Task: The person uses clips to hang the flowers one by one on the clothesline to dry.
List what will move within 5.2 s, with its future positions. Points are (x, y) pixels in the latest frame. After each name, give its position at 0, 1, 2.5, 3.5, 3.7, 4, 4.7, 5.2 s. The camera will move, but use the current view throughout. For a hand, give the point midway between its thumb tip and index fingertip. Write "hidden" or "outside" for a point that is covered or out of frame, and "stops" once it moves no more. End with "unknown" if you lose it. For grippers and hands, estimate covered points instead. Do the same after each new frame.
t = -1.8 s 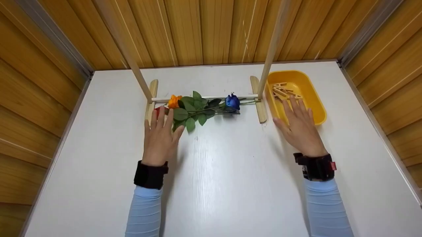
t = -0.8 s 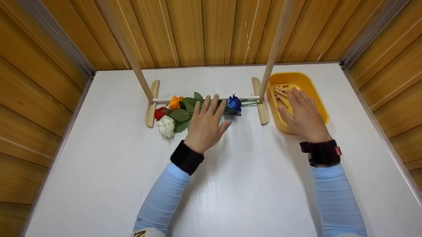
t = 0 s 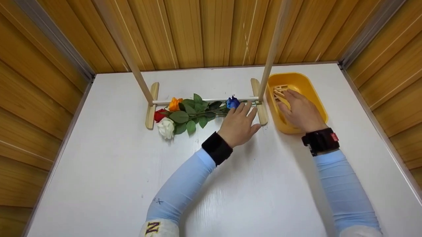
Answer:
pale pink clothespin: hidden hidden (280, 101) (269, 103) (265, 107) (257, 115) (249, 122) (250, 120)
left hand: (262, 118) (275, 117) (267, 110) (256, 112) (253, 114) (248, 115) (249, 124) (250, 123)
right hand: (284, 99) (284, 105) (285, 105) (281, 103) (276, 107) (269, 115) (260, 121) (260, 123)

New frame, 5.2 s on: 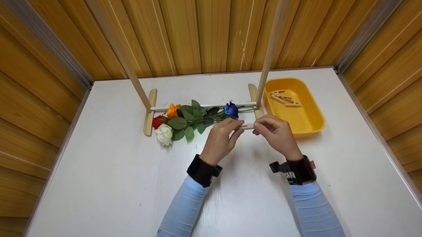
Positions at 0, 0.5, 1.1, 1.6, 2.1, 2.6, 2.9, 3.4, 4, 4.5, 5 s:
blue rose: (222, 113) (222, 113) (222, 113) (222, 113) (222, 113) (222, 113) (222, 113) (222, 113) (224, 110) (229, 109) (233, 112)
pale pink clothespin: (247, 126) (251, 126) (252, 127) (254, 127) (256, 128) (258, 126) stops
left hand: (247, 129) (250, 128) (251, 130) (252, 132) (251, 132) (230, 122) (223, 119) (215, 117) (216, 115) (221, 112) (226, 118)

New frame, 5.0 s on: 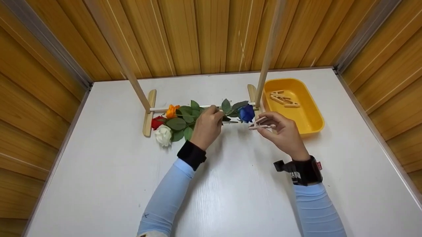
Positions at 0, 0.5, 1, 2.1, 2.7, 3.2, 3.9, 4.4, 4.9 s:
blue rose: (232, 113) (237, 125) (240, 138) (240, 148) stops
left hand: (225, 119) (229, 132) (232, 142) (230, 152) (228, 147) (230, 149) (228, 150) (222, 147) (215, 150)

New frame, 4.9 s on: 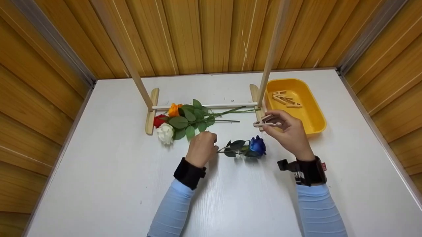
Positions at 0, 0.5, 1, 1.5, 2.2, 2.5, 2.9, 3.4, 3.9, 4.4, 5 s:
blue rose: (241, 149) (241, 149) (242, 150) (243, 150) (248, 152) (249, 153) (254, 160) (254, 150) (255, 157) (255, 160) (239, 151)
pale pink clothespin: (265, 122) (266, 122) (267, 122) (268, 121) (269, 121) (270, 121) (270, 121) (269, 121) (269, 121) (270, 120) (275, 117)
left hand: (217, 149) (216, 151) (220, 152) (223, 152) (225, 152) (227, 154) (229, 155) (235, 154) (234, 155) (238, 156) (232, 132)
right hand: (267, 123) (268, 123) (269, 123) (271, 122) (272, 122) (272, 122) (273, 122) (273, 122) (272, 122) (273, 122) (278, 118)

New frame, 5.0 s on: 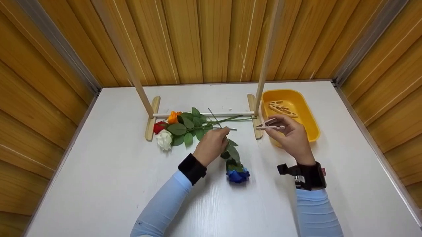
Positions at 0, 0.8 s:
blue rose: (233, 158) (232, 131)
pale pink clothespin: (268, 125) (273, 98)
left hand: (228, 140) (237, 115)
right hand: (271, 126) (276, 99)

